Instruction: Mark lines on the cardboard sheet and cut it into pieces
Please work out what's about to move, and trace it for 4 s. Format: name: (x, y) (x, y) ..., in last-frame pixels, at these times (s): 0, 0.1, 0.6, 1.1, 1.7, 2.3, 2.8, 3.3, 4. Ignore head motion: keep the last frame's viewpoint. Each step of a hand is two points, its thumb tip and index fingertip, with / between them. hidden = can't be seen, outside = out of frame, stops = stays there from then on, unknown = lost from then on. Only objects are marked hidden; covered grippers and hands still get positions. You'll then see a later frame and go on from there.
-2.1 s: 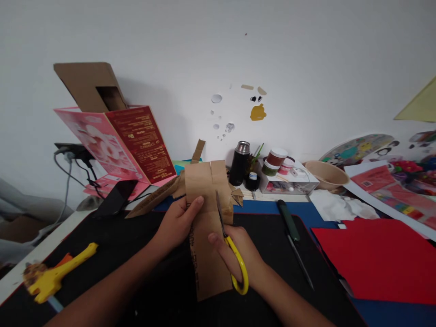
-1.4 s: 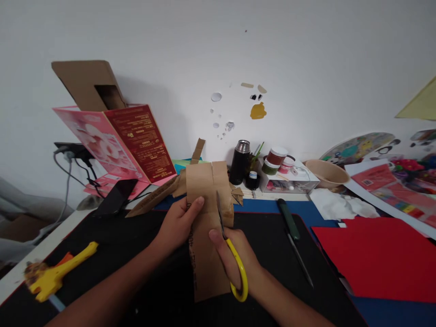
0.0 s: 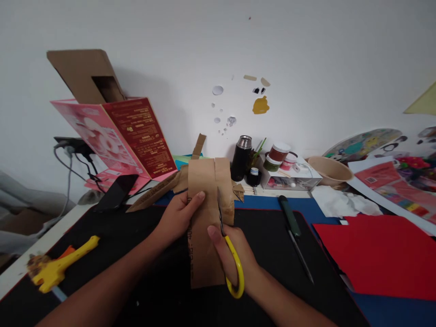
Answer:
brown cardboard sheet: (208, 222) (208, 222) (206, 223) (206, 226) (206, 227) (207, 229) stops
left hand: (209, 192)/(206, 204) (209, 191)/(206, 204) (202, 184)/(201, 196) stops
right hand: (209, 224)/(211, 246) (209, 223)/(211, 245) (206, 230)/(214, 245) (206, 228)/(217, 246) (211, 235)/(214, 246) (209, 237)/(210, 249) (204, 230)/(219, 246) (208, 227)/(218, 243) (209, 226)/(220, 243)

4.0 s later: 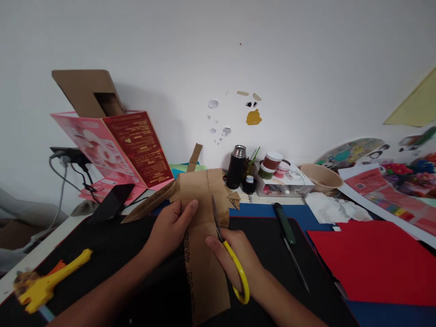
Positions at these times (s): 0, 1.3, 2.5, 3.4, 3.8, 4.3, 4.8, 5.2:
right hand: (204, 236)/(216, 254) (202, 236)/(214, 254) (203, 236)/(216, 257) (202, 234)/(210, 256) (202, 237)/(211, 256) (201, 252)/(202, 256) (202, 243)/(209, 259) (199, 242)/(206, 255)

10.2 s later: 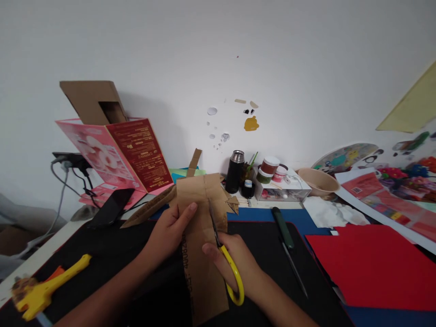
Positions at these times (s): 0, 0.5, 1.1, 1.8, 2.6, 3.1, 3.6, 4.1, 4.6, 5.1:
left hand: (200, 203)/(201, 206) (199, 202)/(200, 209) (200, 203)/(200, 215) (205, 206)/(201, 220) stops
right hand: (200, 243)/(213, 258) (199, 254)/(210, 260) (201, 258)/(206, 260) (201, 243)/(216, 263) (201, 242)/(211, 261) (202, 241)/(209, 264) (203, 241)/(206, 265) (202, 242)/(207, 263) (198, 251)/(210, 263) (199, 254)/(210, 263)

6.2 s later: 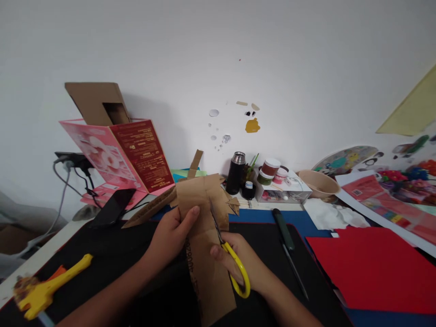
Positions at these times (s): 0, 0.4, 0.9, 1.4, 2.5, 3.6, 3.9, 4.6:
yellow-handled scissors: (227, 248) (226, 251) (227, 251) (224, 252) (223, 254) (226, 259) (226, 258) (227, 254)
left hand: (203, 206)/(201, 216) (204, 206)/(202, 217) (198, 201)/(201, 206) (192, 197)/(193, 206) (192, 195)/(194, 201) (200, 203)/(197, 216) stops
right hand: (208, 249)/(213, 261) (205, 248)/(213, 260) (206, 246)/(211, 260) (203, 249)/(214, 262) (199, 256)/(212, 267) (201, 255)/(210, 271) (200, 258)/(204, 270) (202, 250)/(214, 265)

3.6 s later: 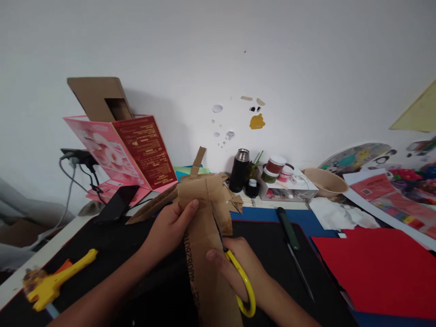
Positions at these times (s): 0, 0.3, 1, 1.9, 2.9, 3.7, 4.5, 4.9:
right hand: (204, 254)/(213, 270) (203, 257)/(208, 269) (206, 249)/(218, 264) (203, 252)/(214, 267) (200, 255)/(209, 263) (200, 257)/(208, 265) (200, 264)/(205, 266) (205, 260)/(207, 268)

